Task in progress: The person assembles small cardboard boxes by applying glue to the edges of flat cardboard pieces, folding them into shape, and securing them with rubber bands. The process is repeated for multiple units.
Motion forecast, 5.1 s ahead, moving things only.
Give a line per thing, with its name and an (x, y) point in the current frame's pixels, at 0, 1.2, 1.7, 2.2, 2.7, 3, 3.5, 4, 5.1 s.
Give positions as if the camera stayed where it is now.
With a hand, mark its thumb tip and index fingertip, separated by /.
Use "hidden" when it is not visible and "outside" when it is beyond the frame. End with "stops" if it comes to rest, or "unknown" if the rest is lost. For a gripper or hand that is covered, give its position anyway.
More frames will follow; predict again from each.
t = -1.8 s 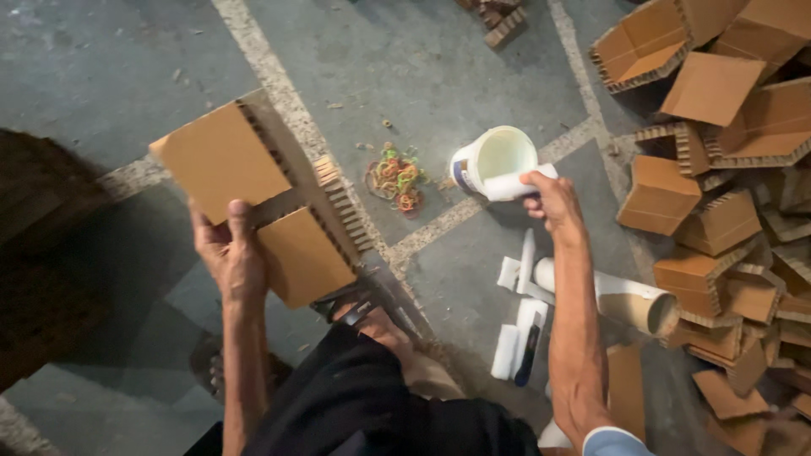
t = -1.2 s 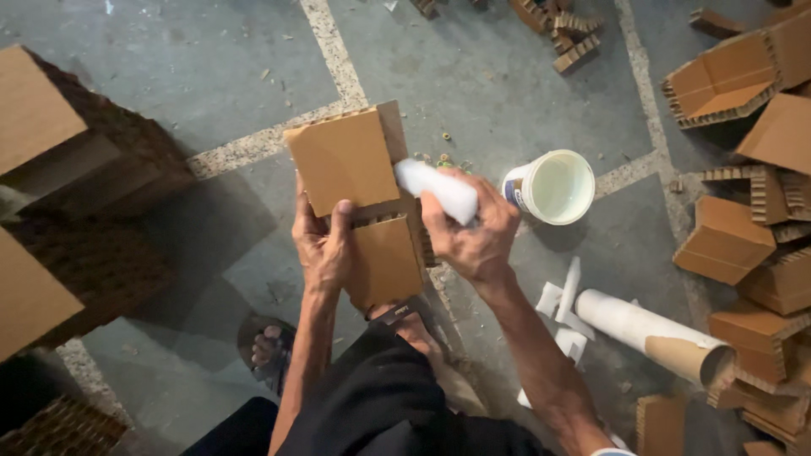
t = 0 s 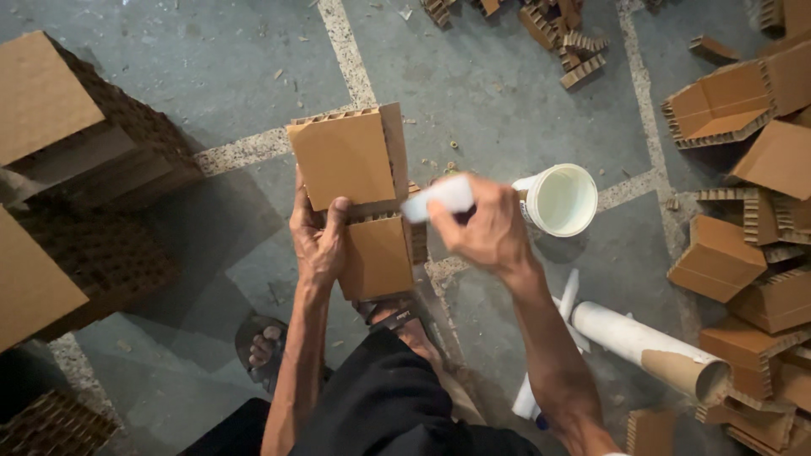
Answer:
white foam glue applicator: (438, 199) (447, 244) (474, 242) (407, 113) (426, 159) (413, 91) (575, 213) (570, 210) (436, 172)
three-panel honeycomb cardboard piece: (370, 206) (357, 185) (337, 174) (353, 193) (357, 193) (361, 196) (316, 169) (323, 151) (371, 149)
left hand: (343, 197)/(310, 160) (322, 172)/(308, 144) (280, 170)/(302, 149) (310, 177)/(321, 156) (315, 178)/(320, 150) (320, 180)/(323, 152) (224, 160)/(260, 128) (254, 172)/(279, 172) (360, 201)/(355, 179)
right hand: (430, 197)/(440, 185) (441, 249)/(453, 229) (467, 250)/(475, 227) (405, 113)/(412, 98) (425, 164)/(429, 149) (409, 97)/(419, 89) (567, 213)/(581, 205) (565, 213)/(578, 203) (425, 170)/(437, 150)

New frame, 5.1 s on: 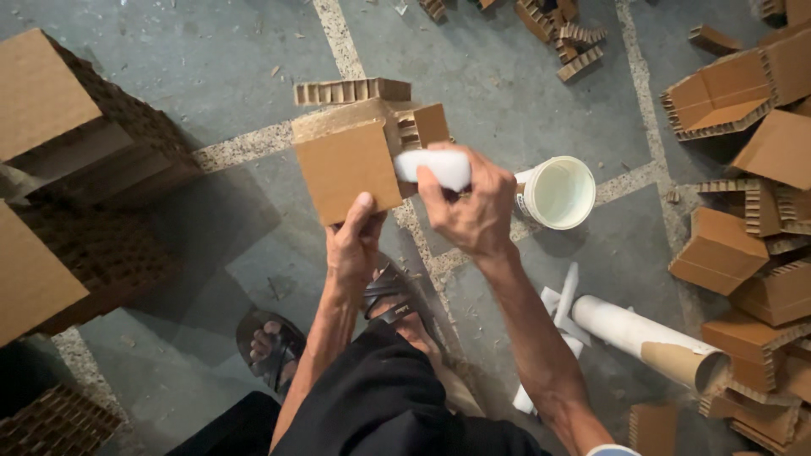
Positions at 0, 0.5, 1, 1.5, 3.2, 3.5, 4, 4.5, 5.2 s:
white foam glue applicator: (432, 167) (424, 160) (404, 102) (418, 117) (596, 188) (596, 201) (583, 210) (570, 198) (569, 217)
three-panel honeycomb cardboard piece: (370, 148) (372, 144) (359, 143) (349, 133) (385, 48) (385, 48) (366, 56) (355, 153) (354, 159)
left hand: (360, 199)/(356, 178) (352, 202)/(352, 179) (346, 200)/(349, 175) (330, 192)/(333, 166) (65, 234)/outside (363, 135)/(291, 127) (355, 120)/(287, 102) (333, 214)/(262, 195) (343, 221)/(285, 205)
right hand: (421, 166)/(433, 146) (414, 167)/(413, 158) (400, 108)/(412, 89) (412, 120)/(422, 95) (589, 191)/(607, 183) (587, 200)/(606, 197) (574, 208)/(593, 204) (560, 197)/(580, 188) (575, 215)/(574, 217)

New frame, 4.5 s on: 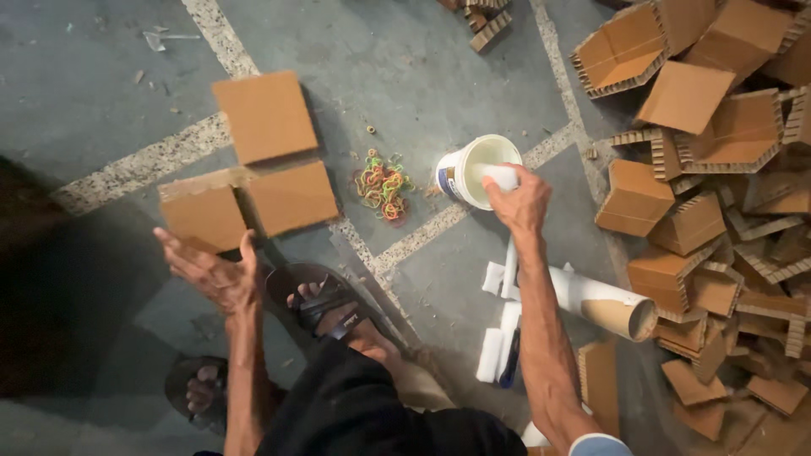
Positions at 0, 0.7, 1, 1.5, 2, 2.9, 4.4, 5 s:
white foam glue applicator: (497, 176) (499, 197) (330, 219) (297, 204) (306, 216) (252, 113) (343, 206) (529, 175)
three-panel honeycomb cardboard piece: (260, 171) (263, 175) (259, 173) (257, 182) (257, 183) (247, 177) (178, 203) (197, 182)
left hand: (253, 234)/(158, 233) (266, 240)/(192, 237) (266, 237)/(210, 246) (269, 240)/(219, 251) (271, 239)/(221, 251) (271, 237)/(224, 249) (145, 197)/(83, 167) (224, 247)/(216, 248)
right hand: (488, 177)/(504, 164) (504, 195)/(503, 196) (326, 226)/(337, 206) (288, 205)/(297, 193) (293, 219)/(308, 217) (243, 113)/(250, 110) (346, 205)/(342, 197) (520, 176)/(537, 166)

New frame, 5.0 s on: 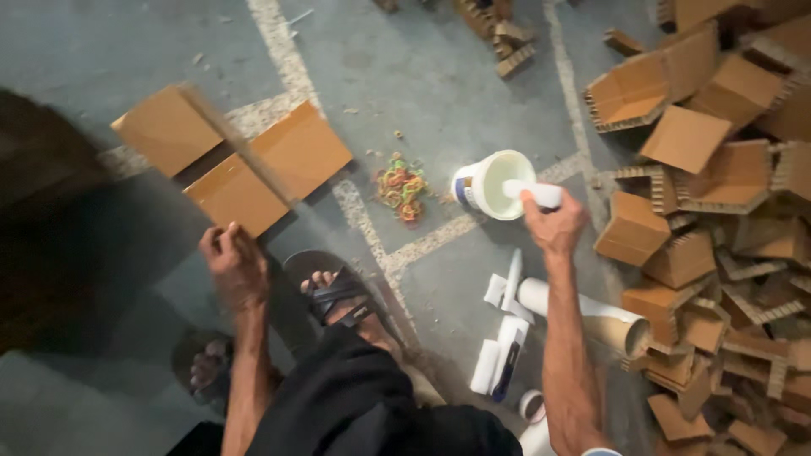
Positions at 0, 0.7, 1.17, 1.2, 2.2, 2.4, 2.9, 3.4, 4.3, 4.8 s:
white foam glue applicator: (532, 193) (539, 193) (468, 214) (455, 215) (280, 139) (290, 152) (348, 212) (370, 213) (437, 240) (524, 186)
three-panel honeycomb cardboard piece: (234, 158) (246, 153) (250, 159) (254, 158) (250, 163) (251, 162) (258, 154) (264, 81) stops
three-panel honeycomb cardboard piece: outside outside outside outside outside outside outside outside outside (199, 236)
left hand: (241, 228)/(234, 226) (252, 237)/(237, 215) (253, 230)/(244, 221) (253, 230)/(244, 221) (256, 231)/(247, 225) (261, 235)/(246, 223) (264, 231)/(251, 219) (103, 149)/(64, 134) outside (215, 266)/(201, 267)
right hand: (525, 193)/(540, 186) (542, 189)/(542, 199) (471, 210)/(470, 213) (459, 209)/(458, 212) (273, 142)/(286, 138) (285, 157)/(296, 157) (341, 213)/(350, 206) (364, 216)/(373, 212) (432, 246)/(439, 235) (522, 188)/(535, 179)

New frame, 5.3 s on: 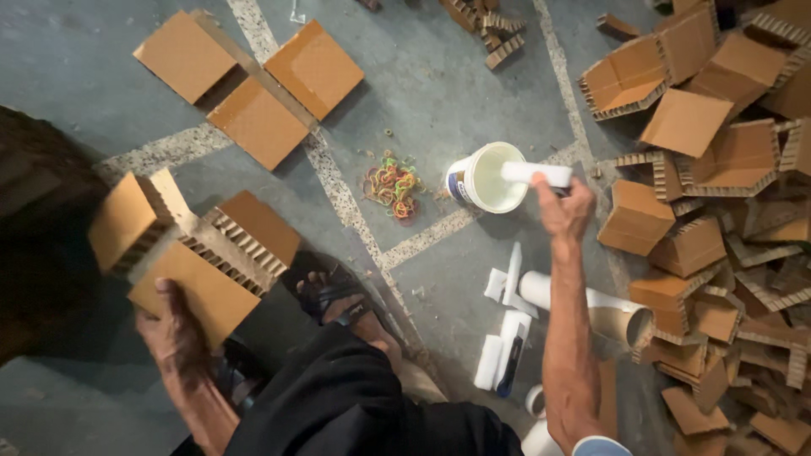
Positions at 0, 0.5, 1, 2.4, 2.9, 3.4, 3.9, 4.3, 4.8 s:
white foam glue applicator: (536, 175) (512, 211) (337, 248) (273, 133) (312, 161) (294, 179) (275, 110) (321, 211) (321, 188)
three-panel honeycomb cardboard piece: (193, 247) (216, 205) (229, 197) (242, 200) (264, 204) (254, 220) (273, 225) stops
left hand: (165, 278)/(169, 276) (197, 244)/(148, 222) (222, 237)/(166, 212) (232, 239)/(185, 206) (260, 240)/(213, 207) (209, 223)/(183, 196) (231, 231)/(184, 199) stops
right hand: (536, 174)/(549, 178) (527, 202)/(519, 206) (324, 251)/(334, 228) (264, 140)/(271, 119) (300, 164)/(314, 150) (280, 182)/(288, 166) (264, 120)/(284, 105) (311, 212)/(317, 197) (317, 195)/(320, 180)

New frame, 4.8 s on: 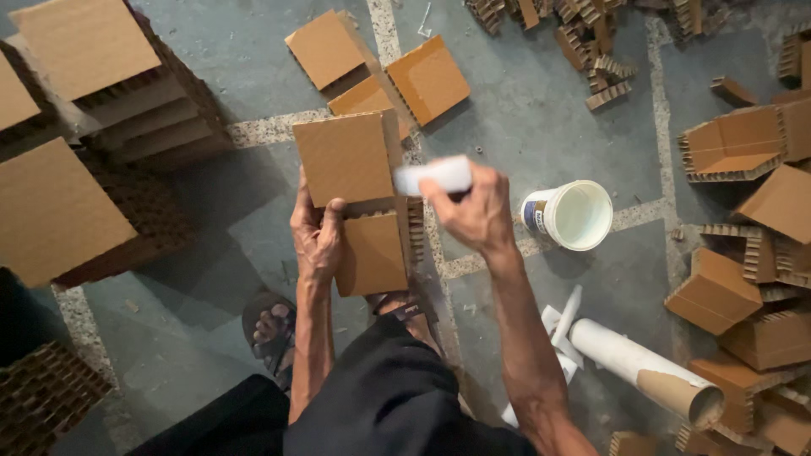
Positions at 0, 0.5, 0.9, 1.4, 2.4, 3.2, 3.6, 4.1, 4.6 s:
white foam glue applicator: (432, 176) (426, 103) (441, 163) (432, 216) (430, 150) (601, 202) (600, 222) (601, 221) (594, 236)
left hand: (340, 200)/(311, 163) (343, 200)/(317, 164) (340, 194)/(323, 163) (324, 191)/(309, 160) (333, 192)/(347, 181) (343, 193)/(352, 179) (323, 191)/(333, 178) (328, 193)/(335, 177) (342, 194)/(349, 181)
right hand: (429, 182)/(432, 170) (421, 114)/(427, 102) (436, 167)/(439, 154) (426, 221)/(434, 213) (423, 149)/(433, 136) (597, 205)/(599, 192) (592, 224)/(606, 218) (594, 223)/(607, 219) (599, 228)/(590, 233)

